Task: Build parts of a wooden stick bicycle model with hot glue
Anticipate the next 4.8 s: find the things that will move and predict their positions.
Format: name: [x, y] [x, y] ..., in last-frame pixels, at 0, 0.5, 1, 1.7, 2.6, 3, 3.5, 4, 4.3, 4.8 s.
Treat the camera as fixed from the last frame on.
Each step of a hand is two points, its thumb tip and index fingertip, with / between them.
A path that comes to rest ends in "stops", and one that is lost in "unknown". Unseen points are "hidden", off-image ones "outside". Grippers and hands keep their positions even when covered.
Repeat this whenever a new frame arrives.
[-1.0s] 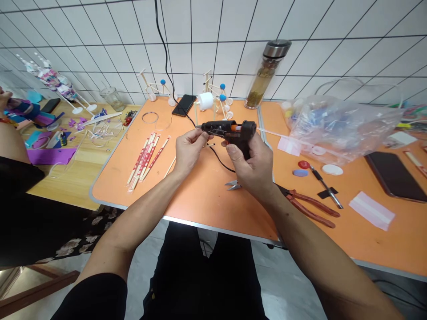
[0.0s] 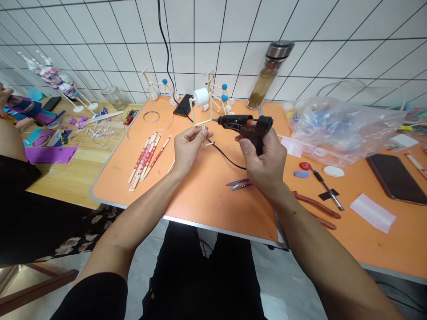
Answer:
black hot glue gun: [251, 127] [250, 126] [251, 126] [251, 126] [252, 125] [252, 125] [251, 125] [256, 123] stops
right hand: [241, 140]/[243, 128] [240, 140]/[242, 127] [241, 140]/[243, 127] [241, 140]/[243, 129] [242, 139]/[244, 127] [242, 139]/[245, 128] [242, 139]/[244, 125] [246, 136]/[248, 123] stops

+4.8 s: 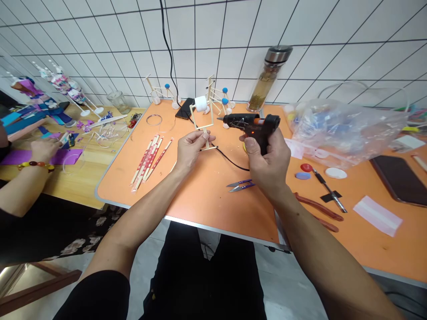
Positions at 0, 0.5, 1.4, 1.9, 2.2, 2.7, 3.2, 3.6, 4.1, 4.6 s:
black hot glue gun: [257, 126] [255, 127] [251, 130] [252, 129] [249, 130] [246, 134] [242, 135] stops
left hand: [211, 131]/[210, 134] [211, 130]/[210, 133] [211, 130]/[210, 133] [211, 130]/[210, 133] [210, 130]/[210, 133] [212, 130]/[211, 134] [217, 132]/[214, 140] [219, 133]/[216, 141] stops
right hand: [247, 138]/[248, 129] [245, 139]/[247, 127] [241, 142]/[243, 129] [243, 141]/[244, 130] [241, 141]/[243, 129] [237, 146]/[238, 133] [232, 148]/[234, 133] [232, 147]/[234, 132] [233, 147]/[234, 133] [234, 146]/[234, 139]

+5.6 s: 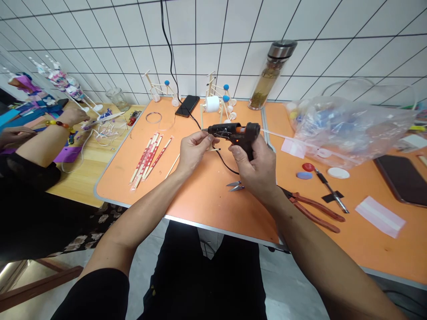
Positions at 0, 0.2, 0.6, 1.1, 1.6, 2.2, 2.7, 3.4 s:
black hot glue gun: [240, 134] [238, 136] [259, 123] [260, 122] [253, 125] [257, 123] [260, 122] [275, 117]
wooden stick fork with white wheel: [211, 121] [209, 122] [206, 124] [205, 122] [204, 122] [205, 122] [205, 122] [229, 142]
left hand: [219, 133]/[215, 140] [218, 133]/[214, 139] [214, 131]/[212, 133] [214, 129]/[211, 133] [213, 128]/[211, 132] [213, 128]/[211, 132] [213, 129]/[210, 133] [219, 143]/[217, 145]
right hand: [231, 147]/[232, 139] [232, 147]/[232, 138] [251, 135]/[250, 124] [250, 134]/[250, 124] [246, 136]/[245, 127] [248, 135]/[247, 126] [251, 134]/[250, 126] [265, 124]/[264, 120]

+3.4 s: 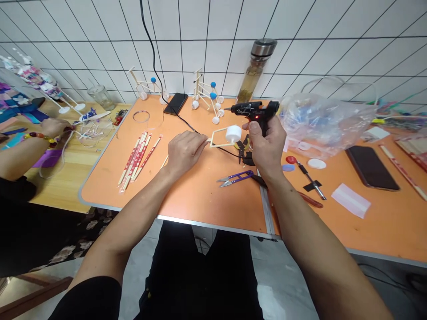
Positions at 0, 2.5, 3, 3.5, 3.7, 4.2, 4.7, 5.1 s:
wooden stick fork with white wheel: [218, 139] [222, 148] [220, 146] [206, 143] [203, 144] [193, 143] [192, 141] [191, 139]
left hand: [207, 140]/[206, 142] [205, 144]/[208, 148] [207, 145]/[207, 148] [206, 150]/[199, 153] [197, 150]/[193, 151] [186, 145]/[185, 144] [183, 144]/[183, 143] [179, 141]/[180, 140]

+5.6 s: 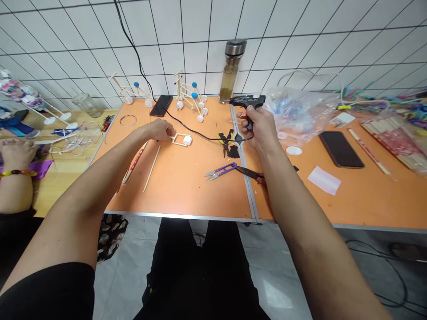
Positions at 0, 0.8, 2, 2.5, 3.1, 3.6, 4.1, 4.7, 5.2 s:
black hot glue gun: [250, 105] [252, 100] [231, 110] [228, 111] [257, 109] [241, 124] stops
left hand: [169, 141]/[172, 138] [194, 137]/[195, 132] [219, 135]/[217, 135] [219, 136]/[217, 135] [213, 138]/[215, 138] [219, 152]/[224, 157] stops
right hand: [245, 100]/[245, 112] [245, 107]/[242, 105] [226, 117]/[225, 109] [228, 121]/[226, 106] [254, 112]/[255, 113] [240, 125]/[246, 124] unknown

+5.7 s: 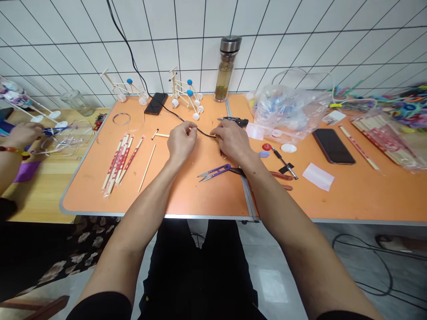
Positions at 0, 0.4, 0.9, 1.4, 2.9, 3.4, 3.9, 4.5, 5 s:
purple thread snips: [215, 172] [215, 172] [215, 172] [215, 172] [215, 172] [215, 172] [215, 172] [223, 151] [214, 145]
left hand: [197, 130]/[198, 130] [198, 136]/[201, 136] [206, 143]/[212, 143] [215, 149]/[217, 148] [189, 163]/[192, 166] [237, 250]/[253, 254] [197, 156]/[197, 163] [197, 148]/[196, 154] [199, 152]/[198, 155]
right hand: [218, 134]/[210, 136] [215, 136]/[214, 135] [218, 133]/[216, 133] [223, 130]/[218, 128] [253, 184]/[255, 191] [260, 190]/[259, 197] [252, 199]/[246, 198] [229, 155]/[227, 155] [219, 147]/[221, 147]

